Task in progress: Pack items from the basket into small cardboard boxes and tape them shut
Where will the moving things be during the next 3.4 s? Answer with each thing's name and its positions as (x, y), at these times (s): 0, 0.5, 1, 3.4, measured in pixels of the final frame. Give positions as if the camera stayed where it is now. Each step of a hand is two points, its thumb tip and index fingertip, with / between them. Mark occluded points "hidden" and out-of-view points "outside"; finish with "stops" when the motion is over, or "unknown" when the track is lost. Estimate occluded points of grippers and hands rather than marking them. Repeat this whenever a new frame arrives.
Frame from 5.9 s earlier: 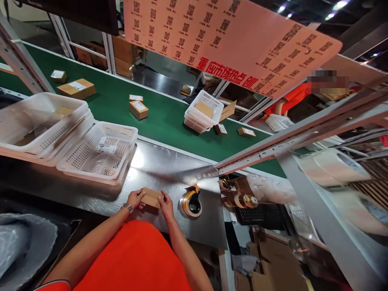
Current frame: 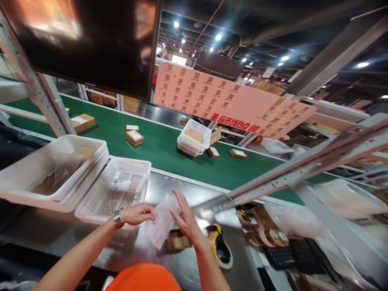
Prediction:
bubble wrap pouch: (161, 222) (172, 210) (176, 207) (175, 229)
small bagged item: (115, 179) (128, 180) (142, 180) hidden
right hand: (172, 210)/(172, 196) (178, 204)/(177, 207) (184, 197)/(180, 204) (184, 242)/(178, 238)

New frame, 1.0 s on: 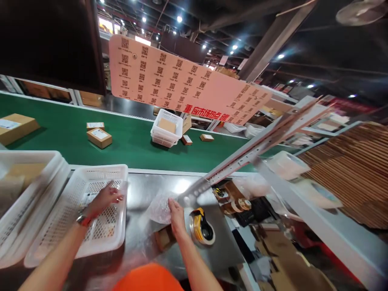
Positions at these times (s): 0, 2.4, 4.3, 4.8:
bubble wrap pouch: (160, 209) (162, 228) (169, 240) (167, 239)
left hand: (132, 201)/(130, 189) (175, 246)/(167, 249) (157, 259)/(158, 242) (162, 251)/(158, 251)
right hand: (166, 198)/(163, 205) (173, 238)/(166, 236) (175, 238)/(177, 241) (173, 236)/(177, 240)

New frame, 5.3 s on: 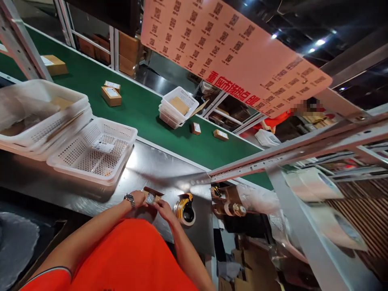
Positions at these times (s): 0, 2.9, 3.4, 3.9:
yellow tape dispenser: (185, 209) (160, 204) (161, 210) (165, 215)
right hand: (152, 206)/(153, 209) (156, 212)/(156, 198) (161, 219)/(159, 206) (166, 225)/(162, 210)

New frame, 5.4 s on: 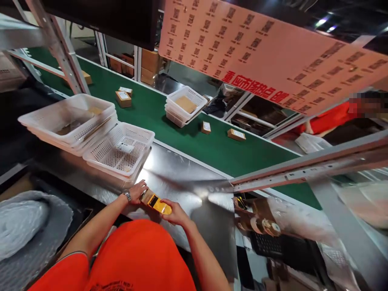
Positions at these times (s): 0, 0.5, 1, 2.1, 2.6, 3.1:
small cardboard box: (149, 199) (153, 202) (155, 202) (156, 198) (156, 197) (168, 190)
yellow tape dispenser: (159, 206) (163, 208) (181, 215) (197, 205) stops
white shipping label: (126, 148) (126, 148) (126, 148) (126, 148) (128, 146) (141, 151)
left hand: (140, 204)/(149, 190) (147, 209)/(155, 188) (147, 208)/(153, 188) (149, 173)/(152, 171) (133, 153)/(129, 153) (132, 150)/(141, 151)
right hand: (163, 218)/(159, 204) (167, 218)/(163, 205) (180, 218)/(178, 210) (160, 199)/(167, 195) (148, 200)/(158, 190) (161, 180)/(167, 180)

